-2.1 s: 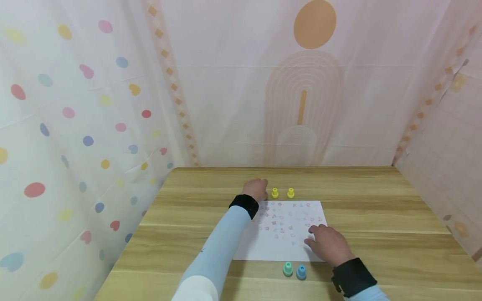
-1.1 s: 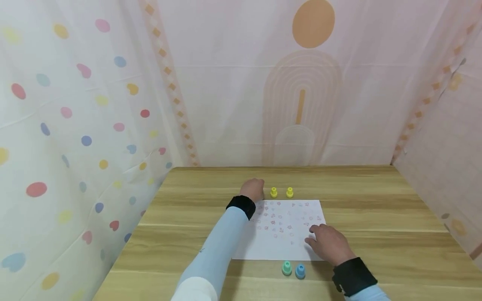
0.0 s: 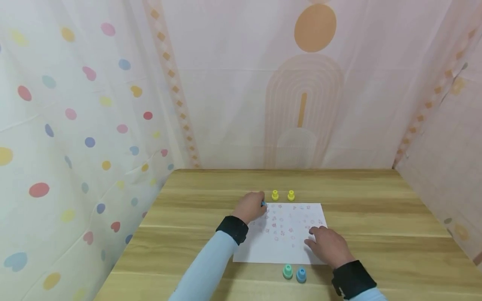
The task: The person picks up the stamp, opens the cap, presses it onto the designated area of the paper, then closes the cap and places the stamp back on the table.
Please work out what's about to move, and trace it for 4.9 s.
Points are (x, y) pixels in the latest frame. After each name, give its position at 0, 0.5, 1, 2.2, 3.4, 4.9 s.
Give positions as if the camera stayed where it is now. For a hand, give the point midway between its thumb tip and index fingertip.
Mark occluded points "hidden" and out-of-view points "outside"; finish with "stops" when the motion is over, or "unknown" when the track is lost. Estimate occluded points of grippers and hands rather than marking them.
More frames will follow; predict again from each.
blue stamp: (264, 204) (269, 215) (280, 223) (295, 230) (295, 225) (285, 219)
left hand: (254, 205) (259, 215) (270, 223) (285, 231) (285, 225) (276, 220)
right hand: (296, 237) (295, 236) (293, 234) (286, 225) (288, 221) (292, 221)

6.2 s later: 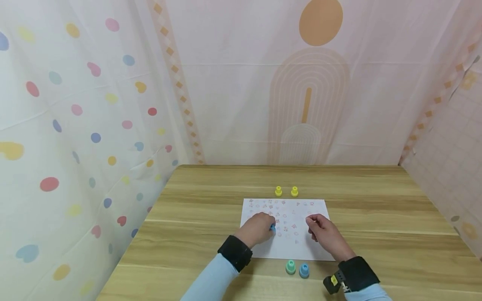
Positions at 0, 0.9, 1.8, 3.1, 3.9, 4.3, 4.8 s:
blue stamp: (273, 227) (274, 231) hidden (272, 224) (283, 215) (290, 216) (296, 218)
left hand: (263, 230) (263, 227) (262, 227) (261, 225) (274, 216) (279, 216) (285, 218)

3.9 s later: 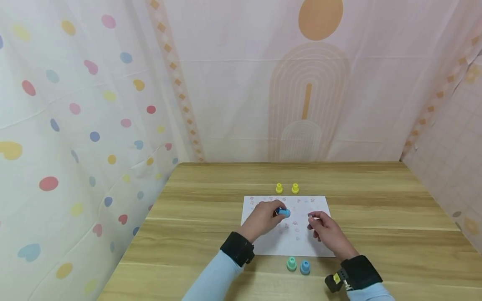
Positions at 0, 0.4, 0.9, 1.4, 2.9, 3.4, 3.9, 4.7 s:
blue stamp: (284, 212) (291, 213) (297, 215) (299, 218) (290, 209) (285, 215) (278, 231) (280, 253)
left hand: (275, 213) (280, 213) (286, 215) (288, 219) (279, 211) (276, 216) (269, 235) (270, 257)
right hand: (298, 217) (295, 215) (291, 212) (291, 215) (294, 212) (296, 223) (298, 227) (298, 228)

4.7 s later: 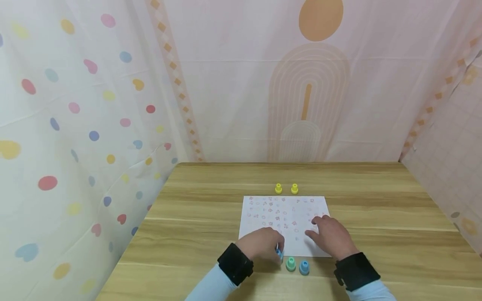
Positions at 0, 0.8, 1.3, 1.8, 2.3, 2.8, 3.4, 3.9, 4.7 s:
left hand: (269, 258) (270, 259) (264, 236) (260, 216) (261, 200) (264, 190) (267, 186) (268, 188) (264, 187)

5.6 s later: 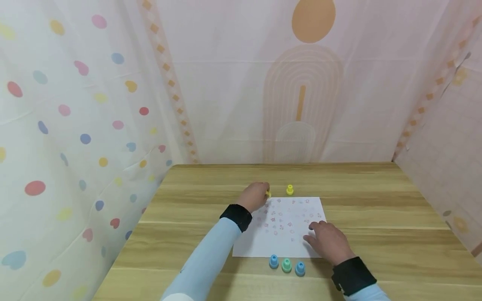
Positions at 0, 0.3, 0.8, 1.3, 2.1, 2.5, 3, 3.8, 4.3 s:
yellow stamp: (268, 193) (267, 196) (267, 201) (272, 209) (284, 219) (294, 225) (294, 224) (288, 220) (277, 215)
left hand: (257, 194) (256, 197) (257, 203) (261, 210) (274, 220) (283, 225) (284, 225) (279, 220) (268, 216)
right hand: (296, 233) (296, 233) (294, 230) (293, 229) (288, 223) (285, 219) (285, 219) (290, 217) (290, 218)

